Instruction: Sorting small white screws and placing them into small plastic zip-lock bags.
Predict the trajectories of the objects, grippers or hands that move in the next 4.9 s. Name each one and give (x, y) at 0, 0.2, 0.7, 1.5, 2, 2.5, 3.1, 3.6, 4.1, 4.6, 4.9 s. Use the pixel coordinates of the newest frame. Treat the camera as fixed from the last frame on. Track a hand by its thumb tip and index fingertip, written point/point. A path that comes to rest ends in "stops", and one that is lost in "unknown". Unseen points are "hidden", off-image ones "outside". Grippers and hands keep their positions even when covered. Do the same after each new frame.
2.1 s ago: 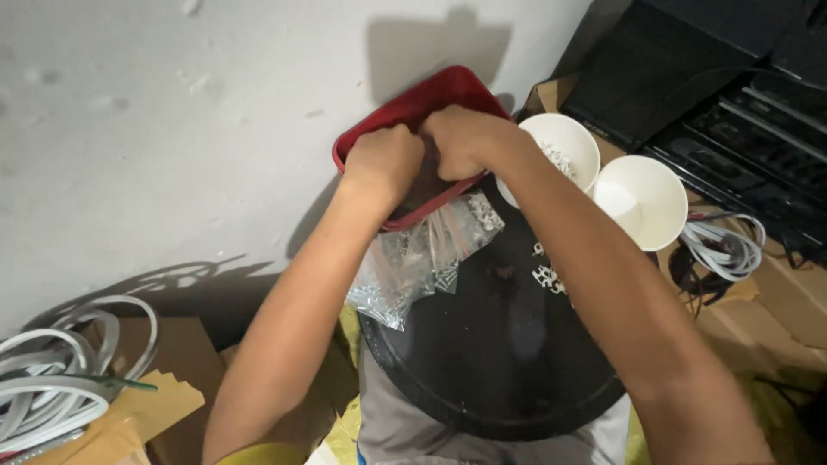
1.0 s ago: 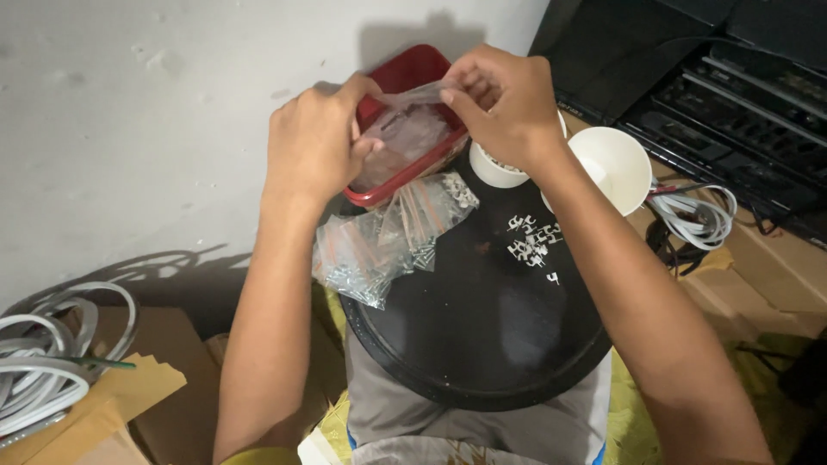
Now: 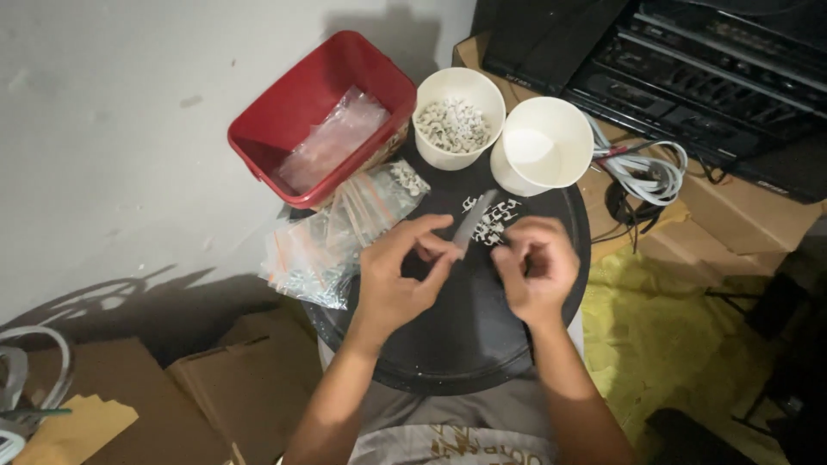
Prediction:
small clear zip-lock bag: (472, 222) (476, 223) (466, 239) (466, 249) (460, 253) (449, 235) (458, 239) (466, 251) (449, 235) (459, 238) (471, 250)
left hand: (455, 251)/(453, 222) (471, 258)/(478, 243) (471, 263)/(484, 247) (481, 272)/(483, 229) (478, 272)/(480, 230) (441, 242)/(467, 221) (462, 251)/(471, 224) (480, 270)/(484, 234) (433, 239)/(470, 217) (466, 251)/(473, 221) (482, 270)/(486, 231)
right hand: (496, 241)/(513, 233) (470, 257)/(476, 248) (480, 250)/(468, 247) (497, 250)/(483, 248) (481, 255)/(480, 258) (535, 236)/(530, 232) (507, 252)/(512, 255) (484, 248)/(485, 248) (500, 246)/(505, 236) (509, 238)/(509, 239) (505, 248)/(501, 248)

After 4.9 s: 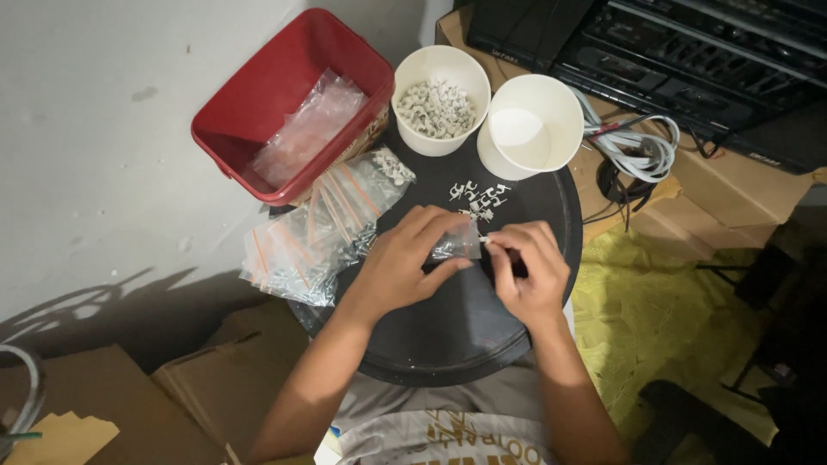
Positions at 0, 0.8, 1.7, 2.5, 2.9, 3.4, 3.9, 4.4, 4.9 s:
small clear zip-lock bag: (456, 242) (425, 224) (409, 225) (453, 239) (453, 240) (425, 223) (439, 233) (446, 235) (447, 237)
left hand: (468, 262)/(471, 221) (410, 229)/(442, 195) (385, 215)/(431, 189) (467, 259)/(471, 209) (464, 257)/(474, 216) (413, 231)/(438, 190) (448, 245)/(460, 205) (454, 250)/(463, 210) (457, 253)/(465, 214)
right hand: (491, 238)/(488, 237) (481, 232)/(480, 232) (475, 238)/(475, 243) (487, 235)/(484, 232) (491, 234)/(485, 237) (485, 224)/(489, 218) (497, 222)/(497, 223) (489, 227)/(494, 215) (488, 228)/(487, 222)

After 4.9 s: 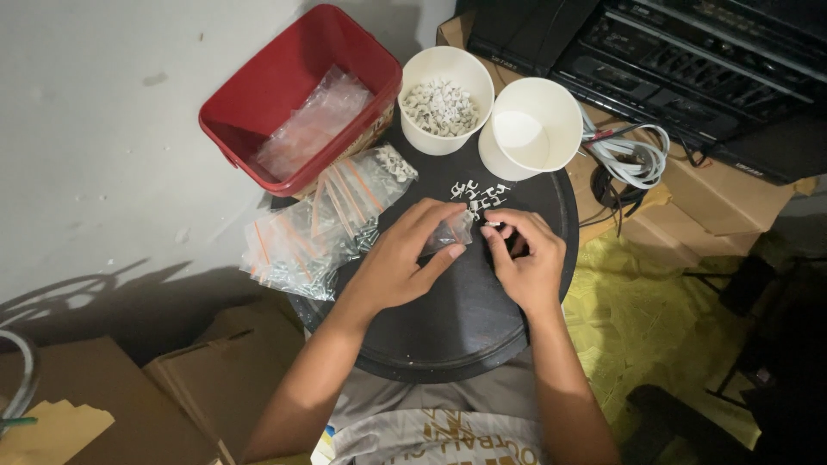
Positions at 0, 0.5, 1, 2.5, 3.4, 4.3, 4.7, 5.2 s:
small clear zip-lock bag: (451, 231) (450, 230) (449, 232) (447, 224) (442, 221) (444, 224) (432, 228) (445, 227)
left hand: (460, 247)/(469, 209) (462, 247)/(469, 210) (463, 251)/(467, 213) (444, 237)/(465, 202) (439, 229)/(461, 205) (432, 231)/(468, 210) (415, 217)/(457, 210) (456, 235)/(464, 205)
right hand: (488, 226)/(488, 219) (479, 235)/(487, 197) (482, 232)/(487, 228) (511, 221)/(508, 220) (489, 225)/(489, 228) (494, 223)/(497, 212) (487, 225)/(492, 219) (504, 222)/(496, 223)

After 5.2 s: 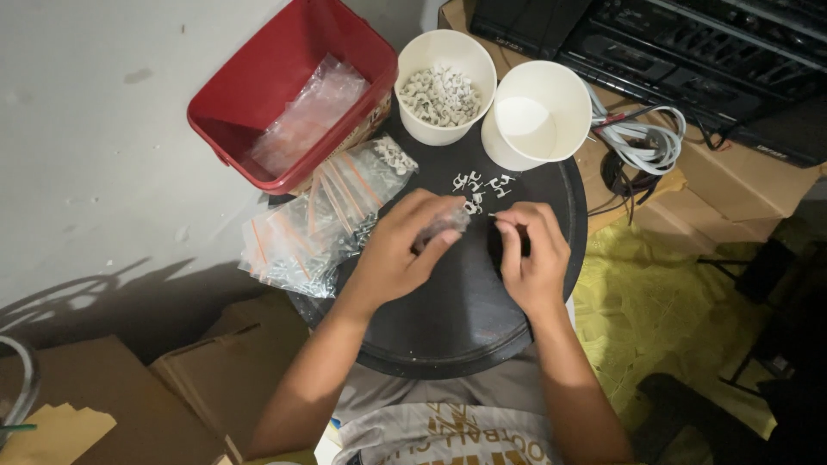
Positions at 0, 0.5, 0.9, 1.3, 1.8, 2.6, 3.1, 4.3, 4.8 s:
small clear zip-lock bag: (445, 222) (447, 228) (418, 215) (428, 212) (436, 211) (448, 223) (425, 206) (428, 212) (435, 217)
left hand: (457, 231)/(465, 198) (453, 234)/(474, 208) (392, 203)/(444, 183) (407, 209)/(448, 193) (422, 213)/(458, 195) (456, 235)/(469, 203) (405, 208)/(443, 183) (409, 214)/(445, 189) (448, 225)/(456, 191)
right hand: (507, 215)/(499, 216) (506, 218)/(500, 214) (482, 219)/(480, 211) (485, 214)/(486, 221) (474, 213)/(471, 203) (489, 220)/(485, 217) (472, 215)/(473, 211) (479, 217)/(479, 207) (486, 215)/(488, 217)

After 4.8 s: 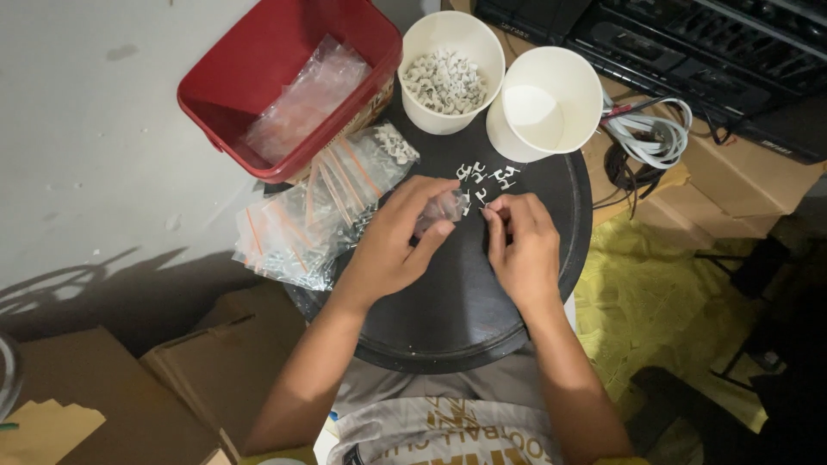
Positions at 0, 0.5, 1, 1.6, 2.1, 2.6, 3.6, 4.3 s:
small clear zip-lock bag: (441, 209) (449, 210) (451, 216) (447, 215) (443, 209) (455, 219) stops
small white cable clip: hidden hidden hidden hidden (506, 181) (506, 181) (494, 208) hidden
left hand: (454, 218)/(463, 182) (462, 225)/(466, 185) (468, 231)/(470, 195) (446, 219)/(471, 193) (455, 218)/(462, 180) (473, 234)/(475, 199) (468, 235)/(468, 198) (464, 231)/(472, 200)
right hand: (490, 207)/(493, 210) (489, 208)/(500, 200) (490, 214)/(496, 220) (491, 212)/(490, 188) (482, 206)/(487, 202) (499, 216)/(493, 220) (505, 205)/(497, 205) (510, 182)/(514, 173)

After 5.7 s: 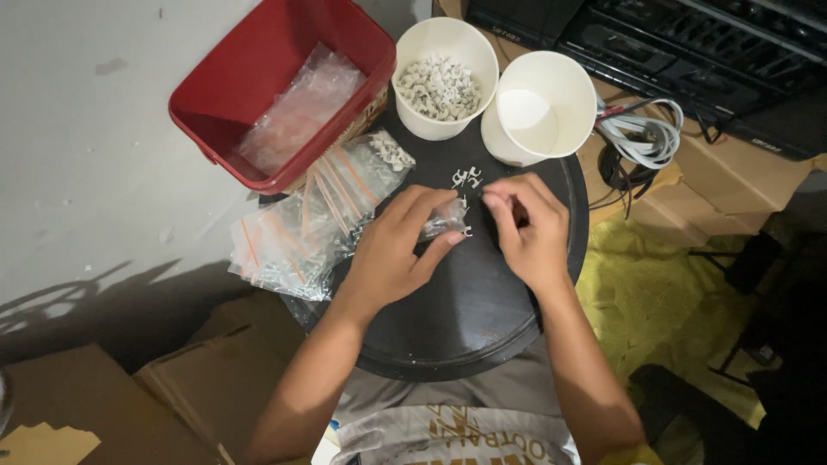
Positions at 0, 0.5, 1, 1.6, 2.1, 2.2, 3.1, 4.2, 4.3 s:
small clear zip-lock bag: (443, 220) (438, 215) (447, 220) (432, 207) (428, 211) (428, 213) (430, 217) (455, 228) (454, 227)
small white cable clip: (467, 231) (467, 231) (484, 222) hidden hidden hidden hidden hidden hidden
left hand: (460, 233)/(457, 194) (441, 220)/(461, 193) (461, 237)/(464, 196) (419, 211)/(450, 186) (432, 210)/(447, 174) (439, 213)/(450, 177) (410, 210)/(453, 186) (474, 246)/(474, 197) (474, 245)/(475, 199)
right hand: (489, 191)/(487, 189) (472, 228)/(474, 214) (488, 219)/(485, 220) (490, 193)/(483, 178) (478, 199)/(484, 197) (481, 197)/(486, 199) (491, 202)/(483, 197) (482, 226)/(477, 224) (493, 221)/(483, 222)

